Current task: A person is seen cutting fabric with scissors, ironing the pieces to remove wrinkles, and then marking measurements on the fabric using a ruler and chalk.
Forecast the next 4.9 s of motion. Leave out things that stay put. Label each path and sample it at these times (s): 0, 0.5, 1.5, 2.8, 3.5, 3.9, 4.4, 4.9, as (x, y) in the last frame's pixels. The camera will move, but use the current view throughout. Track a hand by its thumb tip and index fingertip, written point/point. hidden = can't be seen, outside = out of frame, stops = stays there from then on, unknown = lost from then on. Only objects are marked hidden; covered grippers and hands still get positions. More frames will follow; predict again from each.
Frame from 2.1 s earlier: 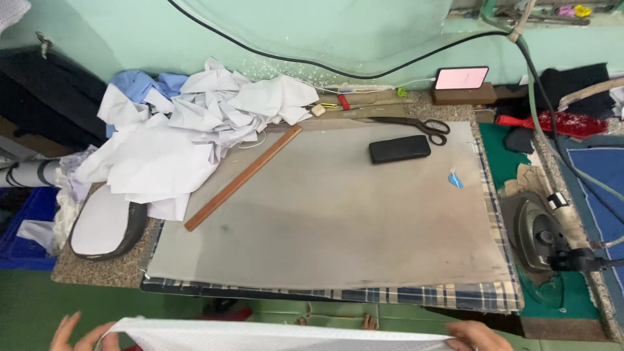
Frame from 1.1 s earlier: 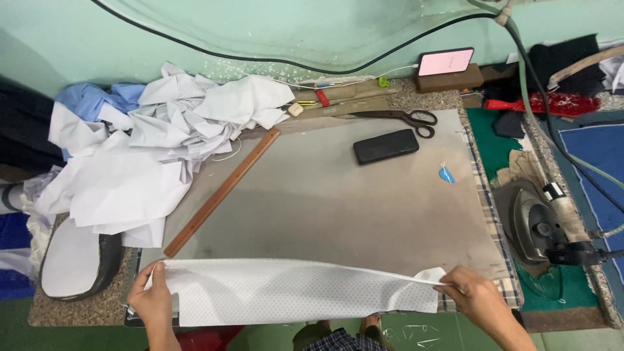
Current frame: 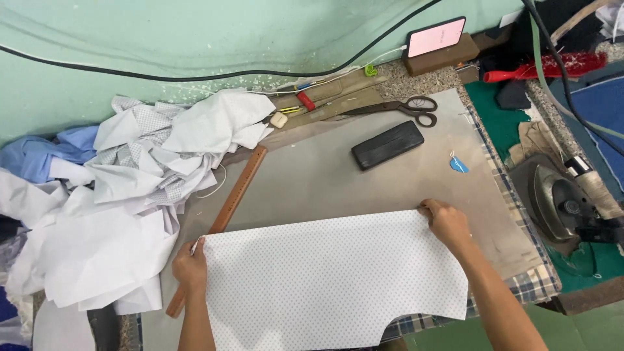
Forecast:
large tailor scissors: (398, 106) (398, 106) (398, 106) (398, 106) (411, 112) (529, 203) (550, 252) (537, 251)
left hand: (202, 238)/(196, 242) (294, 237)/(277, 215) (332, 241)/(317, 217) (417, 255)/(385, 238) (409, 252)/(376, 238) (438, 249)/(404, 241) (449, 247)/(412, 241) (448, 248)/(412, 241)
right hand: (422, 207)/(422, 207) (369, 224)/(370, 205) (414, 255)/(420, 234) (460, 177)/(443, 165) (433, 125)/(418, 105) (564, 226)/(542, 212) (575, 259)/(559, 256) (568, 264)/(556, 270)

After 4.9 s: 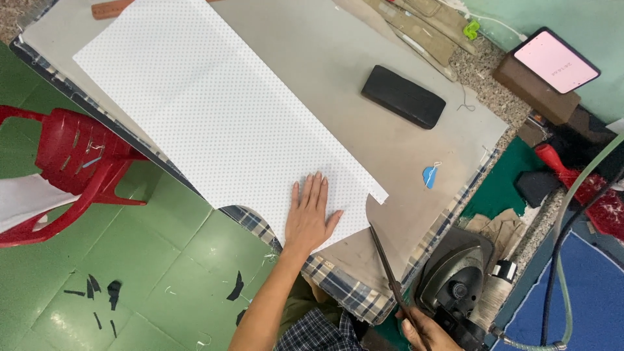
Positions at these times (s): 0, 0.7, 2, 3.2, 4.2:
large tailor scissors: (395, 287) (395, 284) (383, 278) (324, 26) (324, 26)
left hand: (343, 211)/(325, 179) (342, 211)/(325, 179) (342, 211)/(325, 180) (228, 124)/(216, 86) (403, 128)/(415, 93)
right hand: (402, 317)/(390, 316) (394, 316)/(393, 313) (382, 310)/(390, 300) (313, 134)/(325, 119) (463, 299)/(493, 299)

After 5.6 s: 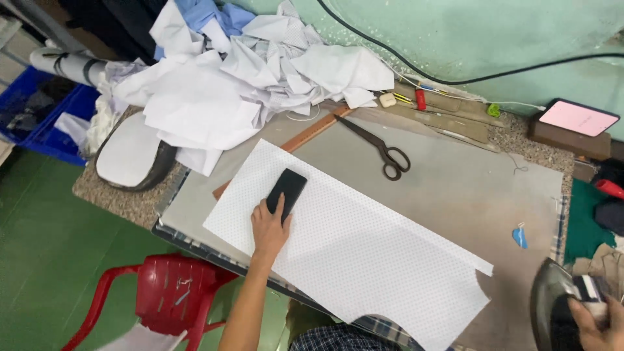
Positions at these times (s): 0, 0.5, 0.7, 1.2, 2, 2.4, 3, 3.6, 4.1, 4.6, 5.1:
black rectangular weight block: (285, 194) (270, 192) (270, 193) (272, 193) (310, 221) (294, 222) (296, 221) (375, 203) (353, 191) (444, 243) (481, 253)
steam iron: (570, 307) (315, 232) (313, 236) (422, 288) (474, 332) (411, 236) (390, 211) (460, 244) (431, 238) (477, 300) (507, 336)
left hand: (289, 217)/(284, 197) (264, 200)/(263, 191) (263, 200)/(262, 188) (278, 209)/(264, 186) (312, 241)/(305, 214) (304, 238)/(290, 215) (305, 238)/(292, 215) (373, 219)/(388, 198) (350, 207)/(365, 185) (433, 257)/(456, 245) (469, 268)/(494, 256)
right hand: (551, 299)/(586, 288) (291, 217)/(309, 217) (290, 220)/(309, 222) (426, 257)/(437, 277) (473, 309)/(486, 314) (400, 221)/(415, 215) (374, 200)/(391, 195) (457, 242)/(466, 233) (434, 213)/(445, 219) (506, 278)/(512, 299) (553, 318)/(555, 337)

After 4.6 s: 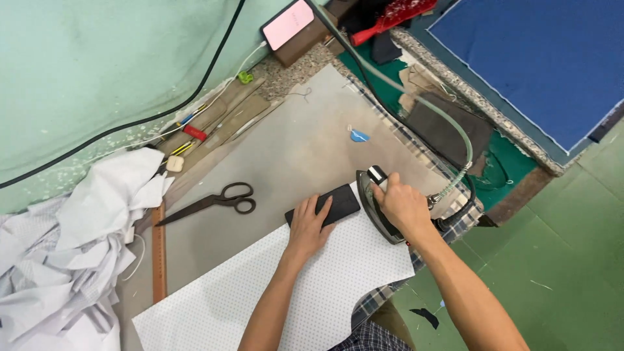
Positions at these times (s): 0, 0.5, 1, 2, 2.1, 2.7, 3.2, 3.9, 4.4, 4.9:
black rectangular weight block: (323, 209) (347, 182) (249, 283) (199, 337) (202, 335) (383, 216) (418, 173) (416, 181) stops
steam iron: (385, 205) (424, 198) (411, 193) (336, 287) (356, 264) (451, 143) (451, 124) stops
blue tailor's chalk: (359, 136) (359, 136) (359, 136) (359, 136) (359, 136) (359, 136) (359, 136) (352, 137) (334, 199) (309, 238)
wooden ruler: (159, 283) (159, 283) (159, 283) (159, 283) (159, 283) (159, 283) (159, 283) (159, 283) (167, 289) (142, 318)
white thread scrap: (352, 130) (352, 130) (352, 130) (352, 130) (352, 130) (352, 130) (352, 130) (345, 134) (324, 199) (307, 234)
left hand: (332, 223)/(331, 198) (356, 196)/(357, 171) (264, 292)/(250, 271) (219, 340)/(194, 334) (224, 336)/(199, 330) (400, 225)/(377, 205) (441, 180)/(406, 163) (328, 313)/(309, 314) (174, 278)/(164, 274) (145, 299)/(140, 298)
right hand: (372, 188)/(391, 192) (419, 174)/(435, 176) (385, 198)/(398, 178) (317, 323)/(321, 301) (333, 295)/(343, 272) (446, 126)/(466, 123) (482, 135)/(481, 112) (349, 139)/(355, 131) (328, 204)/(332, 197) (305, 245)/(311, 233)

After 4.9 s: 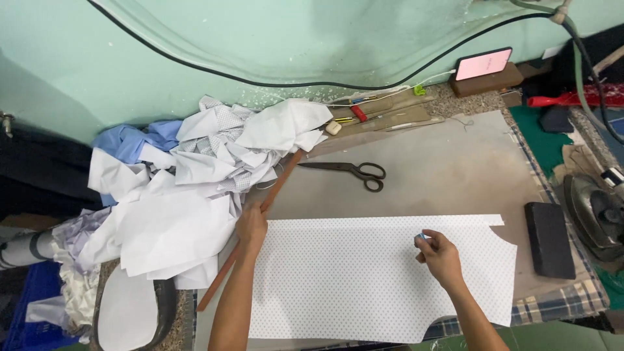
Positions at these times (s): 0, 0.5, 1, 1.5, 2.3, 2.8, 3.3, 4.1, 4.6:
black rectangular weight block: (549, 240) (549, 240) (547, 242) (551, 193) stops
blue tailor's chalk: (422, 237) (481, 258) (543, 280) (534, 271) (497, 292) (476, 267) (435, 251) (432, 251) (521, 312)
wooden ruler: (253, 224) (310, 263) (311, 254) (369, 251) (407, 236) (410, 235) (410, 237) (411, 237) (385, 236)
white thread scrap: (421, 233) (447, 204) stops
left hand: (265, 211)/(261, 209) (317, 262)/(318, 251) (310, 258)/(310, 245) (366, 262)/(362, 241) (399, 243)/(412, 230) (402, 242)/(416, 229) (404, 244)/(413, 233) (405, 243)/(412, 234) (374, 250)/(376, 233)
right hand: (418, 240)/(424, 235) (453, 200)/(466, 207) (548, 272)/(544, 273) (537, 272)/(534, 267) (491, 287)/(492, 287) (470, 267)/(469, 264) (434, 251)/(434, 249) (434, 253)/(434, 251) (514, 312)/(523, 305)

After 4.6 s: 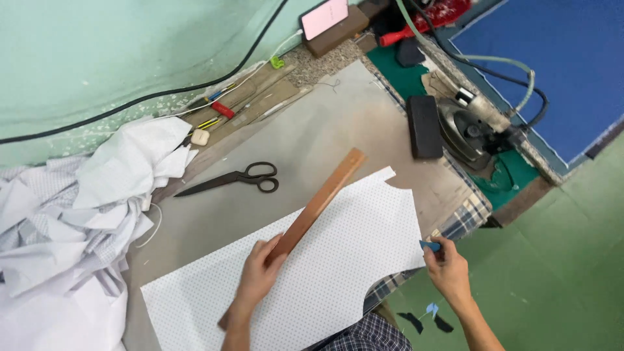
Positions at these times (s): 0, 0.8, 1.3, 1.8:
blue tailor's chalk: (430, 246) (357, 205) (346, 213) (345, 214)
wooden ruler: (292, 238) (358, 285) (367, 291) (367, 293)
left hand: (286, 257)/(284, 236) (365, 283)/(347, 274) (374, 287)/(356, 279) (374, 290)/(355, 282)
right hand: (425, 250)/(430, 238) (357, 209)/(355, 205) (347, 215)/(342, 213) (345, 217)/(340, 215)

